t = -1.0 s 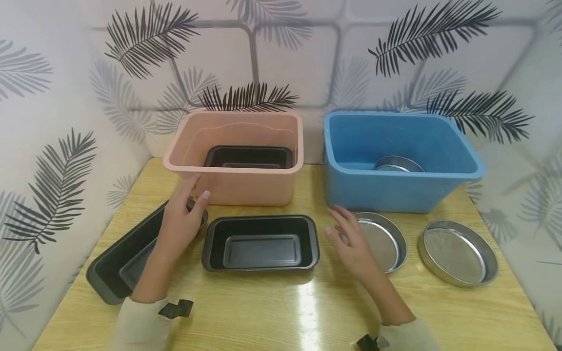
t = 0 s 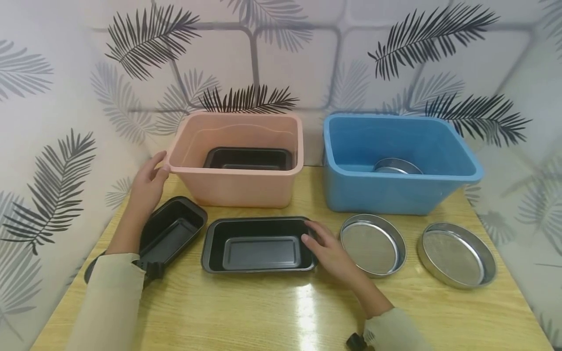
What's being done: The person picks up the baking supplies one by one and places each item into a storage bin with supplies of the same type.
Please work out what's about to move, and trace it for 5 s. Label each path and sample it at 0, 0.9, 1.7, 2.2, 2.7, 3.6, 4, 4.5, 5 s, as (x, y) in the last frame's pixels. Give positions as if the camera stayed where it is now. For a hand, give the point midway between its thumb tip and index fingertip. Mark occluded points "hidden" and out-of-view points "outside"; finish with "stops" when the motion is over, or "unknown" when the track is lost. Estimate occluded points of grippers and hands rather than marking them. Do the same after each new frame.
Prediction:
black loaf pan: (260, 245) (259, 245) (260, 246) (262, 245) (265, 226) (276, 159) (268, 145) (251, 139) (243, 147)
right hand: (303, 224) (301, 223) (304, 226) (307, 223) (316, 206) (330, 148) (319, 132) (297, 126) (281, 132)

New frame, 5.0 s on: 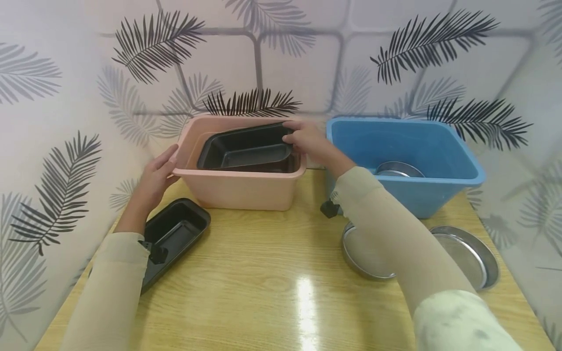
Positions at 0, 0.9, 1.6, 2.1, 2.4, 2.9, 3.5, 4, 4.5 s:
black loaf pan: (247, 149) (245, 152) (245, 159) (243, 163) stops
right hand: (283, 135) (272, 138) (272, 137) (268, 134) (264, 134) (250, 146) (217, 189) (205, 205) (201, 207)

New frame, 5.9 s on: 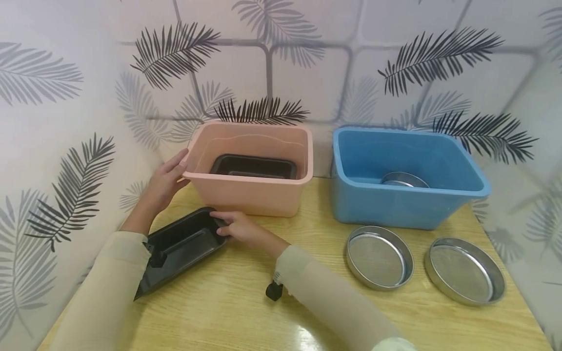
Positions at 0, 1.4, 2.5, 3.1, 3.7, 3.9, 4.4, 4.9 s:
black loaf pan: (176, 253) (213, 253) (257, 230) (282, 188) (283, 157) (277, 150) (263, 149) (253, 152)
right hand: (220, 219) (260, 218) (303, 200) (331, 169) (331, 147) (326, 142) (305, 139) (290, 139)

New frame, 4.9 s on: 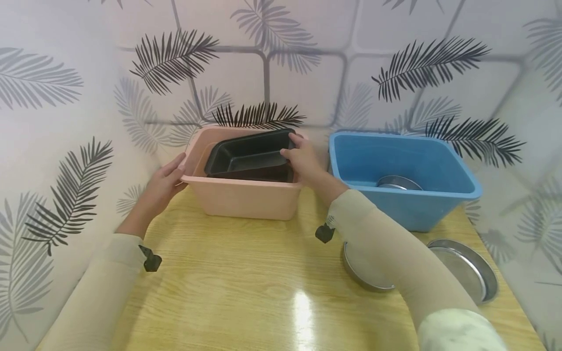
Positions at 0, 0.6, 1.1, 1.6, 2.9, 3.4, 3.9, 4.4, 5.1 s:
black loaf pan: (251, 155) (246, 159) (247, 162) (251, 171) stops
round metal sieve: (365, 266) (365, 266) (365, 266) (365, 266) (365, 266) (365, 266) (365, 266) (365, 266) (381, 258)
left hand: (194, 161) (193, 160) (194, 160) (193, 160) (192, 181) (221, 201) (291, 212) (333, 221) (356, 240)
right hand: (287, 143) (278, 147) (277, 151) (279, 143) (336, 147) (387, 149) (447, 155) (456, 170) (454, 172)

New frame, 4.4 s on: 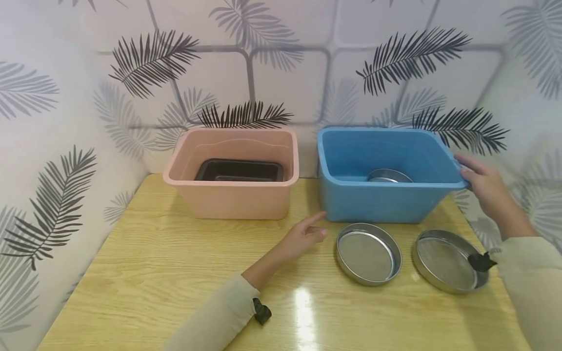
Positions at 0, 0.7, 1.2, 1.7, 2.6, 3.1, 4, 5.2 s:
round metal sieve: (367, 254) (368, 254) (364, 254) (370, 246) (391, 203) (392, 171) (400, 153) (393, 169)
left hand: (324, 218) (348, 236) (342, 230) (345, 225) (360, 186) (363, 159) (374, 144) (382, 164)

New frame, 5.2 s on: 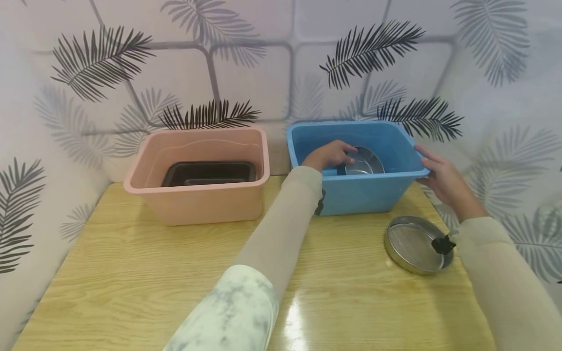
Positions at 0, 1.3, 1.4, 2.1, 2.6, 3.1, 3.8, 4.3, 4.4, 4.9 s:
round metal sieve: (361, 162) hidden hidden (322, 171) stops
round metal sieve: (419, 245) (419, 245) (419, 245) (419, 245) (419, 245) (419, 244) (420, 245) (412, 242) (410, 243) (403, 238)
left hand: (351, 157) (366, 154) (368, 158) (380, 191) (387, 217) (393, 224) (391, 229) (384, 223) (383, 222) (378, 220)

